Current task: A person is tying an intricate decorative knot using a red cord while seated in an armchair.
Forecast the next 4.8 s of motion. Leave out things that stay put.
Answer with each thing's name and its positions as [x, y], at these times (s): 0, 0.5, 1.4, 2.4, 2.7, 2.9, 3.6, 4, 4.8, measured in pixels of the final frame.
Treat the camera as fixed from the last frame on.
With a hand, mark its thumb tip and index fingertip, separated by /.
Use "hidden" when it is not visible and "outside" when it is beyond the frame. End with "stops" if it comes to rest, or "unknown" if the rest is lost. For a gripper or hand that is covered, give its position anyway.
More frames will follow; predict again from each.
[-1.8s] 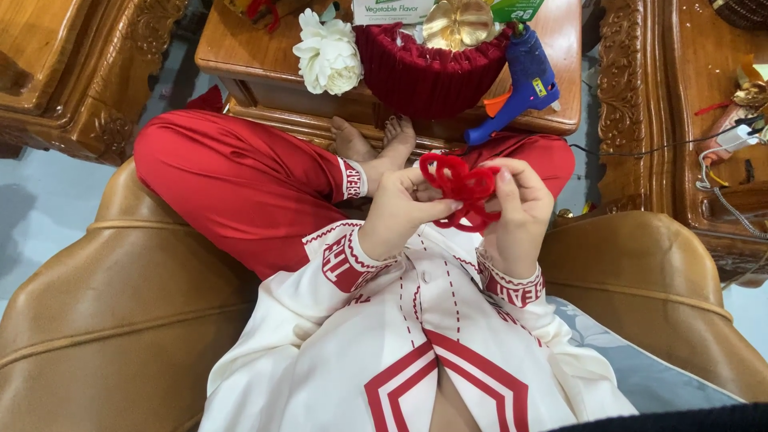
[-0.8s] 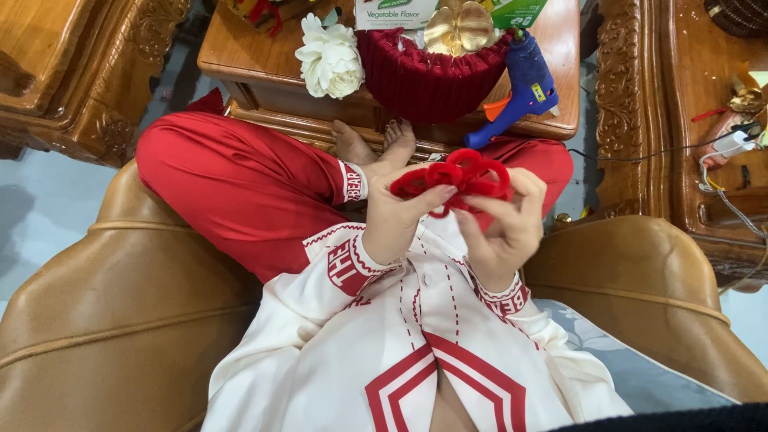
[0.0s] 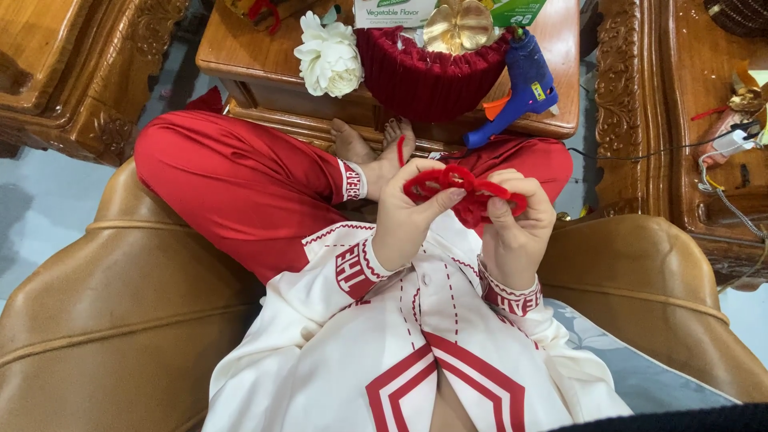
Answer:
red looped cord knot: [466, 191] [462, 188] [455, 183] [446, 168] [454, 176] [464, 177] [463, 198] [460, 208] [459, 191]
left hand: [460, 188]/[450, 166] [460, 185]/[446, 168] [459, 189]/[451, 162] [432, 165]/[423, 148] [445, 172]/[437, 158] [454, 176]/[451, 165] [457, 185]/[454, 168] [463, 191]/[459, 175] [444, 171]/[437, 156]
right hand: [492, 193]/[492, 193] [477, 189]/[488, 184] [460, 167]/[465, 170] [451, 184]/[465, 177] [455, 182]/[464, 185] [464, 187]/[476, 187] [512, 170]/[498, 161] [462, 213]/[470, 195] [475, 193]/[476, 177]

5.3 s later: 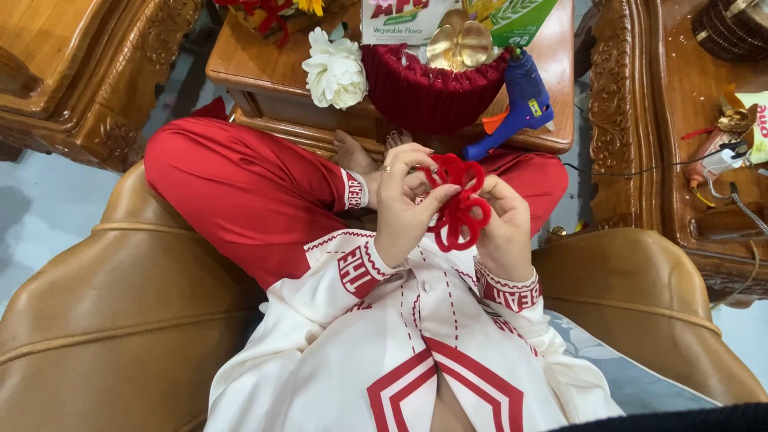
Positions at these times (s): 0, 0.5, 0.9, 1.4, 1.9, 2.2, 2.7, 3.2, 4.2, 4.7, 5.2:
red looped cord knot: [458, 199] [469, 199] [460, 192] [459, 193] [457, 191] [459, 192] [462, 194] [452, 188] [465, 205] [477, 217] [460, 199]
left hand: [455, 182]/[431, 164] [480, 261]/[474, 178] [461, 201]/[465, 190] [453, 191]/[456, 181] [460, 195]/[459, 179] [465, 203]/[462, 187] [471, 203]/[466, 197] [458, 191]/[435, 148] [462, 195]/[464, 189] [465, 215]/[467, 216] [463, 221]/[456, 176]
right hand: [470, 199]/[470, 195] [480, 202]/[484, 203] [464, 203]/[473, 204] [478, 190]/[483, 178] [472, 192]/[484, 170] [473, 195]/[482, 184] [476, 194]/[478, 193] [473, 203]/[474, 189] [465, 200]/[472, 185] [496, 202]/[501, 200] [482, 210]/[482, 196]

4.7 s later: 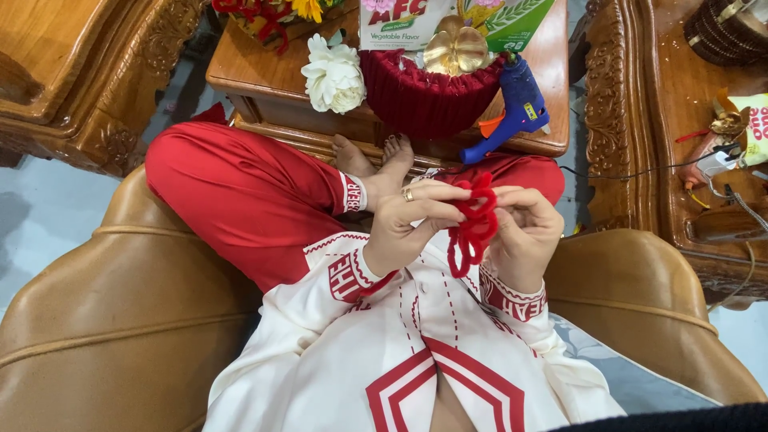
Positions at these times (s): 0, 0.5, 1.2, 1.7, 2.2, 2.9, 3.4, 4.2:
red looped cord knot: [474, 220] [458, 202] [462, 205] [463, 208] [464, 206] [462, 200] [457, 190] [459, 185]
left hand: [462, 218]/[464, 219] [461, 224]/[453, 180] [456, 201]/[452, 193] [455, 197]/[452, 180] [446, 191]/[440, 186] [445, 190]/[440, 181] [428, 171]/[430, 182] [459, 197]/[442, 150]
right hand: [493, 205]/[498, 203] [479, 213]/[479, 199] [469, 201]/[486, 180] [466, 198]/[491, 178] [477, 197]/[494, 180] [460, 197]/[464, 195] [467, 193]/[474, 195] [477, 186]/[482, 191]

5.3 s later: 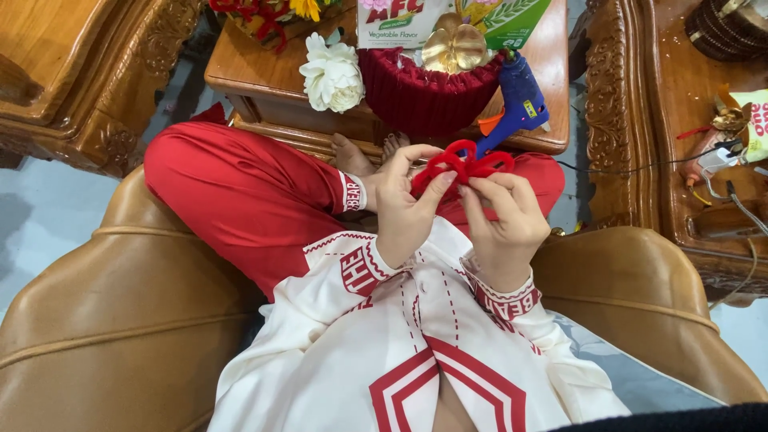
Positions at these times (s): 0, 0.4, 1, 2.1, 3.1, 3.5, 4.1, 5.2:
red looped cord knot: [462, 169] [461, 186] [457, 156] [459, 180] [449, 179] [427, 159] [430, 158] [437, 168]
left hand: [456, 170]/[440, 148] [446, 179]/[441, 157] [436, 192]/[446, 151] [459, 193]/[453, 172] [431, 167]/[435, 158] [408, 157]/[414, 149] [409, 154]/[413, 141] [407, 151]/[424, 144]
right hand: [466, 179]/[472, 180] [467, 211]/[477, 182] [444, 187]/[455, 167] [467, 186]/[474, 187] [518, 193]/[531, 189] [512, 242]/[520, 243] [512, 191]/[511, 200] [442, 197]/[442, 187]

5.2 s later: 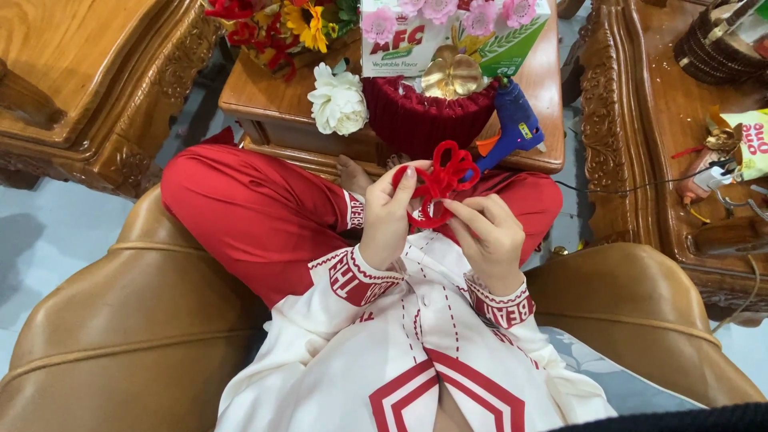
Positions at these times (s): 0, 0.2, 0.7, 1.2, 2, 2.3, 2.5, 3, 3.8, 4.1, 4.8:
red looped cord knot: [439, 184] [444, 190] [449, 204] [456, 198] [458, 210] [462, 200] [460, 199] [462, 199] [448, 201] [464, 194] [459, 198]
left hand: [412, 168]/[427, 161] [420, 173]/[429, 153] [473, 258]/[456, 160] [449, 204]/[458, 164] [471, 233]/[455, 167] [457, 215]/[457, 189] [443, 200]/[448, 185] [444, 201]/[448, 187] [429, 195]/[438, 195] [465, 219]/[474, 213] [447, 210]/[445, 196]
right hand: [445, 212]/[444, 202] [458, 211]/[452, 209] [460, 227]/[462, 225] [477, 222]/[475, 217] [463, 222]/[469, 218] [461, 221]/[464, 218] [459, 217]/[461, 218] [464, 210]/[466, 211] [454, 221]/[457, 200] [466, 219]/[477, 191] [498, 197]/[510, 168]

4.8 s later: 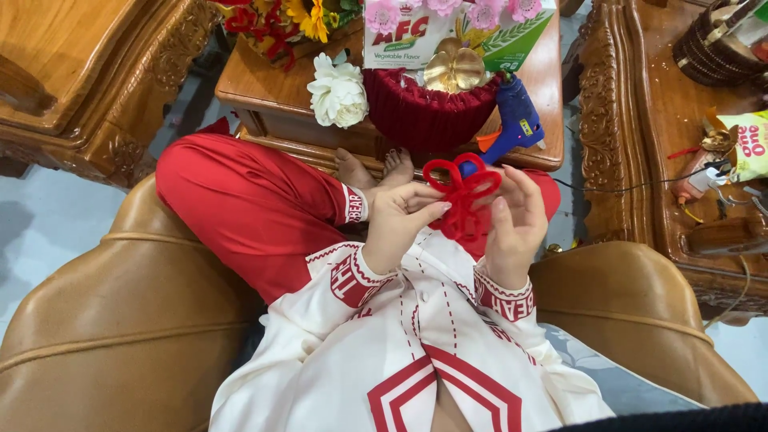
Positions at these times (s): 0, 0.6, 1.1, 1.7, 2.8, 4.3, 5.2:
red looped cord knot: [461, 194] [467, 212] [468, 201] [468, 208] [452, 192] [475, 202] [473, 207]
left hand: [449, 207]/[447, 192] [464, 221]/[458, 200] [452, 205]/[459, 193] [460, 213]/[464, 213] [459, 210]/[444, 208] [451, 211]/[456, 210] [456, 218]/[455, 209]
right hand: [501, 194]/[513, 165] [481, 206]/[489, 191] [466, 205]/[472, 204] [477, 210]/[471, 211] [452, 204]/[462, 204] [480, 207]/[487, 198] [471, 211]/[485, 205]

